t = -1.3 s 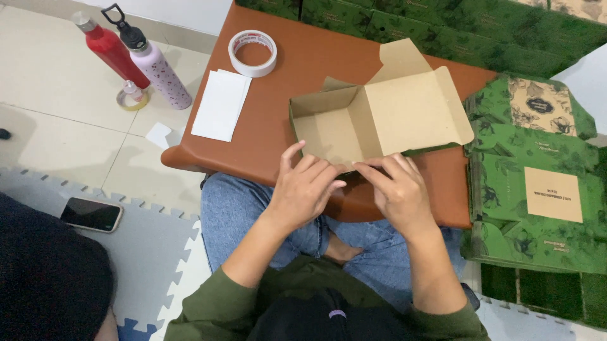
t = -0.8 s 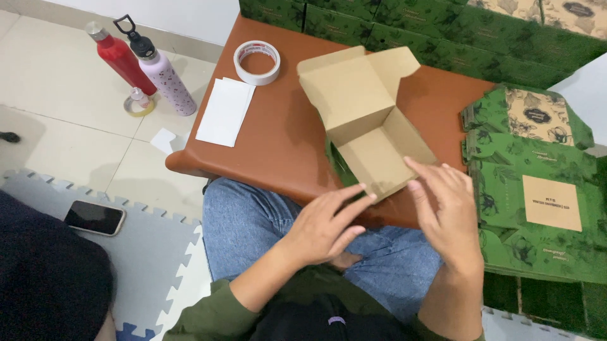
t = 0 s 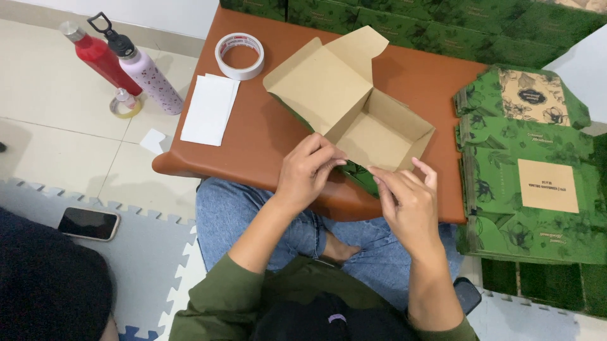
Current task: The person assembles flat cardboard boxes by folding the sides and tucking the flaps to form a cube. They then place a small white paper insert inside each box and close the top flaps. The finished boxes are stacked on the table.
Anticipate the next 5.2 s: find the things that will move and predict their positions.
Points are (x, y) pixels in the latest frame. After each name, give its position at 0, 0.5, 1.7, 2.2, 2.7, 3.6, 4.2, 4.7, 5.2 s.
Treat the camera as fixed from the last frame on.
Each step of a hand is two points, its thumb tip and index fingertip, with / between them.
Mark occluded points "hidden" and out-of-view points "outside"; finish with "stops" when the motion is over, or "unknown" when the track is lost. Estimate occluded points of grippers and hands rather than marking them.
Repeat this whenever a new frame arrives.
green and tan floral cardboard box: (365, 128) (382, 121) (375, 125) (375, 125) (375, 125) (379, 121) (390, 134) (382, 142) (394, 148)
white paper insert: (209, 110) (209, 110) (211, 117) (216, 156) (345, 140) (380, 145) (395, 153) (395, 153) hidden
left hand: (345, 159)/(345, 161) (338, 146)/(353, 133) (192, 202)/(188, 189) (219, 190)/(181, 160) (313, 141)/(311, 114) (361, 121)/(361, 120) (339, 108)/(336, 84) (333, 144)/(334, 107) (321, 161)/(361, 125)
right hand: (379, 177)/(370, 172) (337, 190)/(347, 153) (227, 145)/(225, 147) (261, 158)/(252, 158) (384, 147)/(383, 131) (395, 119)/(399, 117) (447, 134)/(461, 112) (419, 163)/(434, 127) (429, 179)/(434, 155)

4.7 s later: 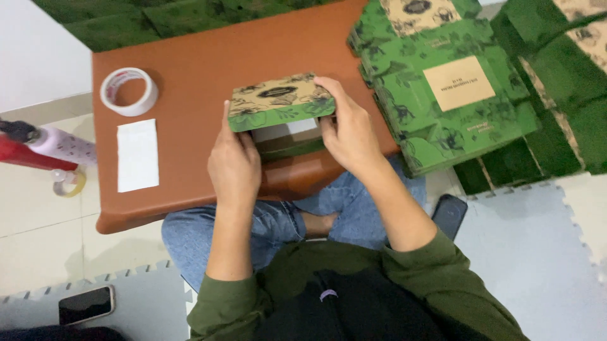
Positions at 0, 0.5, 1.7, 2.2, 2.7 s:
green and tan floral cardboard box: (282, 114) (288, 116) (277, 117) (280, 118) outside
left hand: (243, 135)/(226, 102) (231, 157)/(241, 110) (256, 154)/(251, 148) (260, 162)/(256, 157) (299, 6)/outside
right hand: (326, 118)/(317, 79) (339, 128)/(326, 106) (327, 130)/(327, 124) (328, 147)/(326, 137) outside

